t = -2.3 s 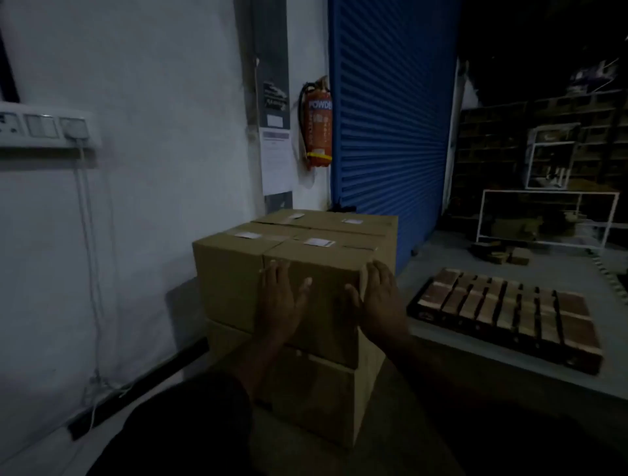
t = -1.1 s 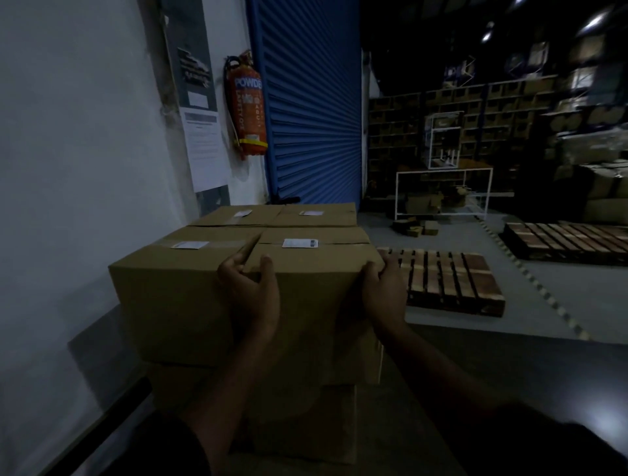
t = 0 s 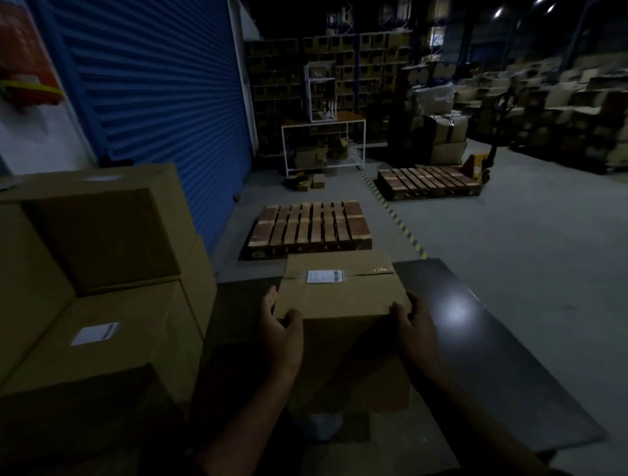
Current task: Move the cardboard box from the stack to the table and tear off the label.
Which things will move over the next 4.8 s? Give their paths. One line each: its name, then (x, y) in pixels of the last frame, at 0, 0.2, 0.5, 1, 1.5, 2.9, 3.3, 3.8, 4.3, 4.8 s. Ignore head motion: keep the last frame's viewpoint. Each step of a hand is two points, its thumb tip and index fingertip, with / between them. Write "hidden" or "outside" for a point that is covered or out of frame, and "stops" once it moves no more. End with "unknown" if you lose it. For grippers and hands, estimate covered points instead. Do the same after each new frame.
cardboard box: (345, 326) (355, 340) (360, 328) (363, 315) stops
white barcode label: (325, 277) (338, 297) (345, 293) (345, 297) (344, 295) (345, 290) (347, 293) (345, 291) stops
left hand: (294, 305)/(272, 282) (313, 335)/(290, 305) (331, 321)/(303, 298) (344, 289)/(322, 271) (349, 300)/(324, 273) (349, 288)/(322, 274) (351, 292)/(320, 268) (350, 288)/(321, 275) stops
right hand: (397, 297)/(405, 286) (401, 325)/(404, 307) (406, 315)/(407, 302) (356, 302)/(360, 294) (358, 304)/(362, 293) (355, 298)/(362, 285) (360, 295)/(367, 287) (356, 287)/(358, 286) (356, 291)/(354, 284) (346, 287)/(346, 282)

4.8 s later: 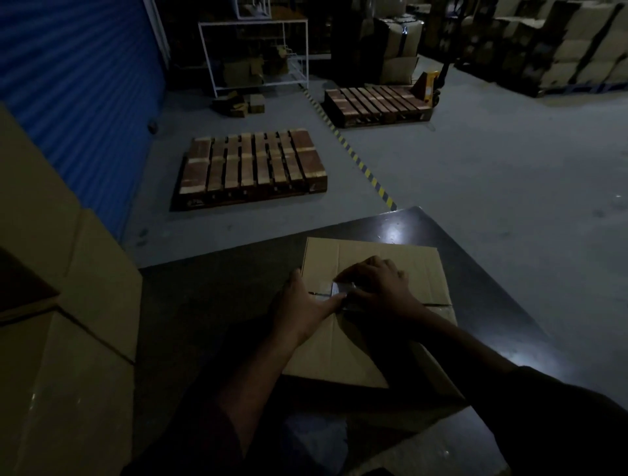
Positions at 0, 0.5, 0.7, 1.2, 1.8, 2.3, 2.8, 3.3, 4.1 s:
cardboard box: (371, 324) (372, 323) (372, 323) (377, 325) (364, 323) (364, 324) (364, 324) (348, 322) (351, 319)
white barcode label: (342, 292) (342, 290) (343, 290) (356, 296) (338, 302) (339, 301) (343, 301) stops
left hand: (356, 287)/(302, 262) (352, 281)/(305, 263) (352, 287)/(297, 247) (353, 290)/(330, 228) (336, 286)/(279, 249) (337, 285)/(281, 249) (338, 285)/(280, 245) (331, 303)/(271, 269) (353, 295)/(292, 251)
right hand: (344, 284)/(341, 274) (347, 281)/(342, 274) (348, 285)/(347, 282) (361, 344)/(367, 309) (352, 298)/(358, 285) (355, 299)/(362, 286) (373, 306)/(373, 295) (367, 288)/(363, 277) (365, 287)/(364, 279)

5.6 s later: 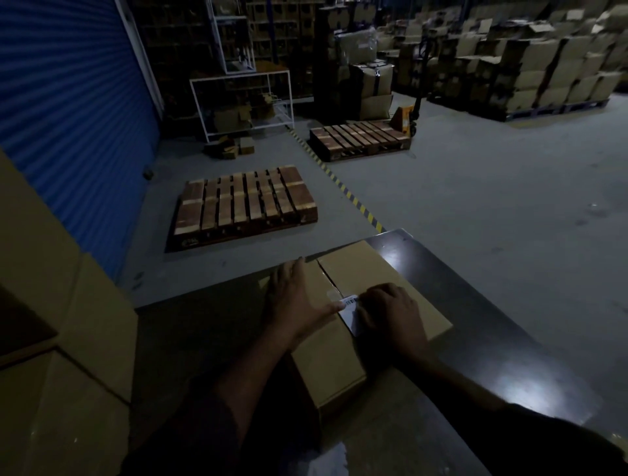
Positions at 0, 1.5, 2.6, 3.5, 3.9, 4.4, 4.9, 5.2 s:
cardboard box: (353, 322) (330, 341) stops
white barcode label: (351, 312) (340, 308) stops
left hand: (344, 297)/(299, 251) (322, 307)/(261, 276) (341, 302)/(286, 270) (322, 306)/(277, 288) (328, 302)/(291, 280) (323, 298)/(293, 280) stops
right hand: (361, 309)/(363, 300) (350, 303)/(344, 294) (358, 305)/(363, 294) (356, 302)/(358, 290) (361, 294)/(363, 290) (356, 304)/(363, 289) (358, 307)/(363, 290) (361, 290)/(362, 290)

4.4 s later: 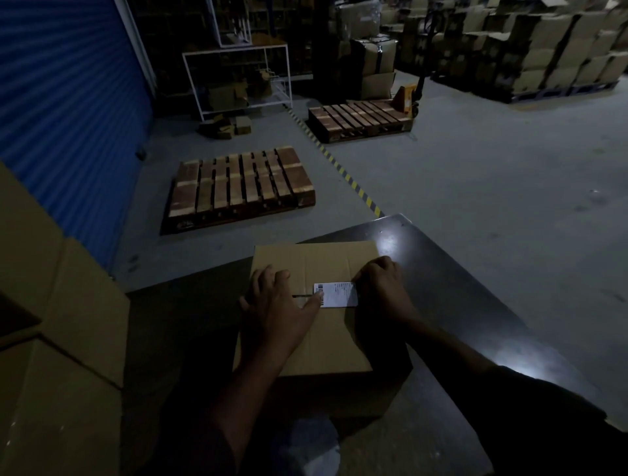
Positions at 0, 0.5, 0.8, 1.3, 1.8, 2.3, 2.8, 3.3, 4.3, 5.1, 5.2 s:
cardboard box: (320, 324) (320, 325) (321, 325) (320, 326) (320, 325) (320, 325) (321, 326) (322, 326) (323, 326) (257, 317) (257, 317)
white barcode label: (336, 294) (336, 295) (337, 294) (336, 295) (336, 295) (337, 294) (336, 295) (334, 297) (347, 279) (526, 347) (582, 382)
left hand: (318, 285)/(287, 267) (320, 286)/(287, 268) (320, 284)/(288, 267) (309, 283)/(288, 268) (309, 283)/(288, 268) (310, 282)/(289, 269) (307, 283)/(291, 270) (301, 281)/(290, 268) (282, 292)/(288, 265) (478, 327)/(484, 307) (526, 354)/(537, 337)
right hand: (352, 292)/(359, 277) (354, 294)/(359, 278) (357, 278)/(359, 278) (352, 294)/(361, 280) (358, 286)/(360, 280) (360, 274)/(359, 281) (352, 278)/(357, 276) (340, 275)/(348, 268) (360, 267)/(355, 272) (546, 360)/(545, 358) (603, 394)/(605, 394)

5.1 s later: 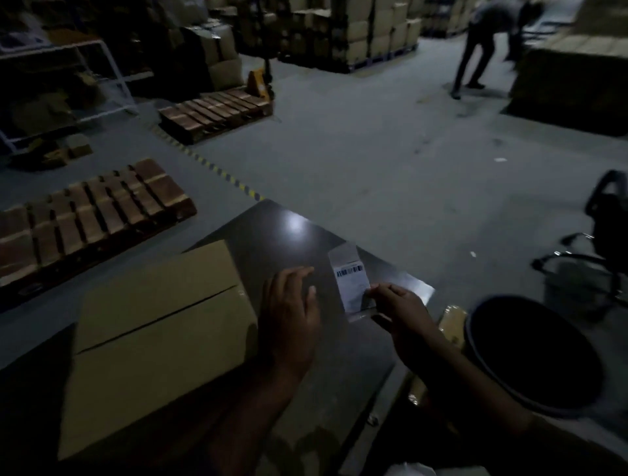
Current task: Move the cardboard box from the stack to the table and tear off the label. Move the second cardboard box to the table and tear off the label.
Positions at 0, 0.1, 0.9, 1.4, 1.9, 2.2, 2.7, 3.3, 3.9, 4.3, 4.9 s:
cardboard box: (157, 358) (157, 358) (157, 358) (157, 358) (173, 345) (177, 346) (179, 344) (249, 237) (259, 185) (255, 188) (261, 191)
white barcode label: (353, 286) (396, 295) hidden hidden hidden hidden hidden hidden hidden hidden hidden
left hand: (311, 285)/(310, 267) (353, 292)/(356, 274) (495, 331)/(486, 319) (377, 273)/(367, 261) (170, 308)/(150, 295) (152, 333)/(140, 325) (144, 339)/(71, 343) (221, 232)/(176, 229) (240, 182)/(206, 180) (235, 184)/(199, 183) (191, 204)/(153, 193)
right hand: (368, 289)/(367, 289) (409, 298)/(409, 297) (523, 341)/(518, 347) (374, 279)/(373, 281) (206, 303)/(202, 292) (169, 343)/(167, 310) (229, 314)/(247, 282) (287, 206)/(293, 195) (285, 157)/(289, 152) (278, 162)/(281, 155) (203, 195)/(199, 186)

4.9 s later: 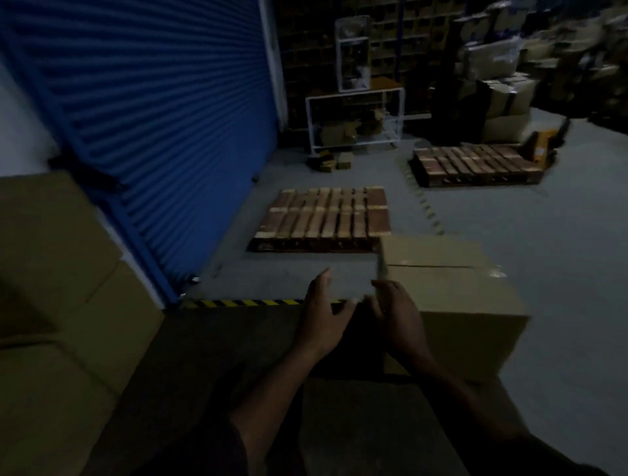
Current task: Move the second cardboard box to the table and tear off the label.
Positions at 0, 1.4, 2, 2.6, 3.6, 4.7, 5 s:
cardboard box: (47, 250) outside (8, 249) (168, 303) (294, 436) (304, 432) (306, 433)
left hand: (351, 296)/(329, 266) outside outside (50, 284)/(56, 275) (260, 397)/(231, 352) (287, 410)/(269, 363) (287, 411)/(271, 356)
right hand: (368, 293)/(372, 279) outside (14, 210)/(40, 213) (208, 302)/(237, 284) (305, 426)/(319, 392) (303, 402)/(311, 388) (299, 406)/(315, 386)

